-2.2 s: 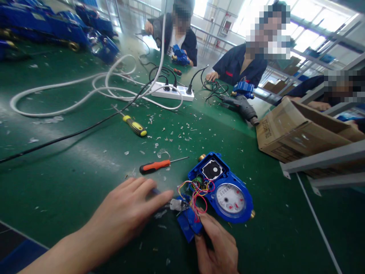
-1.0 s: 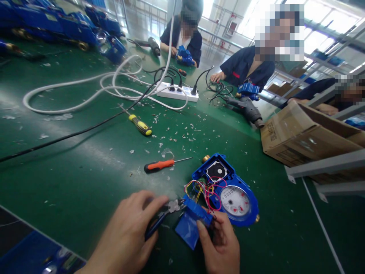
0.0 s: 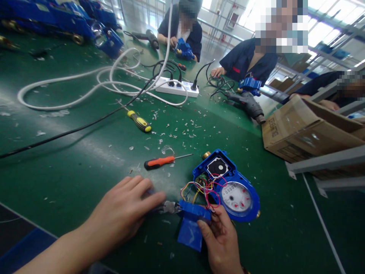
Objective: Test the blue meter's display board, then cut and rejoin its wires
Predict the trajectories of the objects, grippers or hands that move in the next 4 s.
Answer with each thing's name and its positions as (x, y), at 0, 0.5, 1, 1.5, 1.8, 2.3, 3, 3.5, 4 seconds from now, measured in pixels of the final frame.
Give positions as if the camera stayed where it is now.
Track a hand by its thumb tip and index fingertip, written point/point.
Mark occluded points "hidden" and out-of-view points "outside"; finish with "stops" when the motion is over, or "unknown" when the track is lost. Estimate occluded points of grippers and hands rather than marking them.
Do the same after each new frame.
blue-handled cutting pliers: (159, 206) (157, 207) (157, 205) (158, 205) (160, 211) (156, 217) (161, 214) stops
blue display board module with wires: (193, 221) (192, 221) (192, 219) (192, 229) (195, 227) stops
left hand: (143, 201)/(164, 198) (145, 203)/(161, 197) (143, 203)/(164, 194) (141, 207)/(163, 197) (143, 214)/(164, 202) (140, 219)/(162, 203) (142, 212)/(165, 203) (144, 214)/(164, 205) (145, 211)/(164, 207)
right hand: (201, 219)/(207, 209) (200, 220)/(205, 209) (201, 219)/(205, 210) (194, 227)/(200, 216) (193, 224)/(194, 205) (190, 220)/(190, 211) (190, 221)/(188, 211) (190, 221)/(187, 210) (190, 222)/(188, 214)

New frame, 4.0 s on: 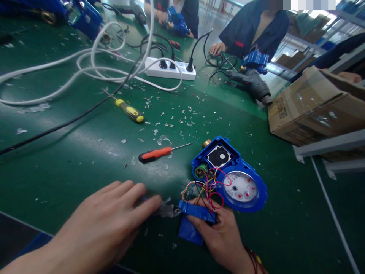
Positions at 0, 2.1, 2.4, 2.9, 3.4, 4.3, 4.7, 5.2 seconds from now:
blue-handled cutting pliers: (156, 210) hidden (151, 192) (156, 185) (141, 179) stops
blue display board module with wires: (194, 219) (195, 217) (194, 222) (194, 231) (197, 232) (205, 241) (210, 248) (206, 236)
right hand: (190, 215)/(187, 207) (191, 213)/(191, 202) (194, 217)/(196, 201) (203, 222)/(200, 203) (205, 225)/(202, 205) (207, 227)/(203, 209) (209, 227)/(205, 201) (227, 223)/(214, 213)

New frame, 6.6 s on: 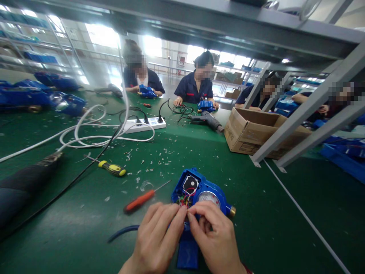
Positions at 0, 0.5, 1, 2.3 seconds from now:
left hand: (179, 221)/(187, 211) (180, 214)/(183, 214) (182, 210)/(181, 213) (180, 223)/(189, 220)
right hand: (191, 214)/(187, 217) (192, 218)/(187, 222) (192, 219)/(187, 222) (192, 221)/(186, 216)

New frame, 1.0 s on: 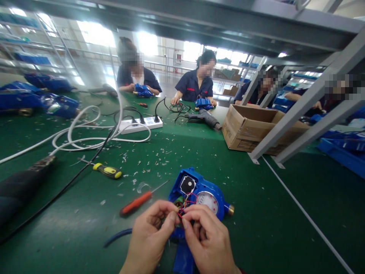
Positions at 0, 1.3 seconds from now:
left hand: (178, 212)/(177, 215) (177, 226)/(186, 223)

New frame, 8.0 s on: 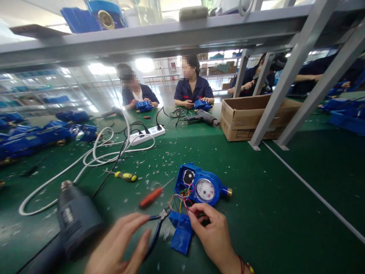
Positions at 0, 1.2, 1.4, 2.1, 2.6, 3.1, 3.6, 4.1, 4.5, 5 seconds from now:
left hand: (151, 238)/(150, 219) (182, 212)/(182, 209) (181, 210)/(181, 207) (185, 215)/(185, 203) (185, 212)/(187, 206) (184, 207)/(184, 202) (160, 189)/(154, 191) (189, 204)/(185, 211) (184, 207)/(186, 213) (184, 209)/(183, 214)
right hand: (191, 214)/(189, 213) (193, 215)/(188, 217) (194, 215)/(188, 218) (196, 215)/(192, 217) (195, 217)/(191, 219) (195, 217)/(191, 218) (198, 216)/(197, 219) (196, 218)/(193, 222) (191, 214)/(190, 212) (194, 214)/(188, 213)

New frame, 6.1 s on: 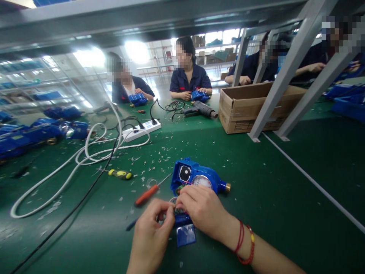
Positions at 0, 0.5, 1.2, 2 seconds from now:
left hand: (174, 207)/(175, 214) (172, 204)/(171, 211) (161, 205)/(158, 208) (174, 209)/(178, 219)
right hand: (179, 202)/(181, 206) (179, 201)/(181, 204) (187, 194)/(186, 197) (184, 217)/(178, 208)

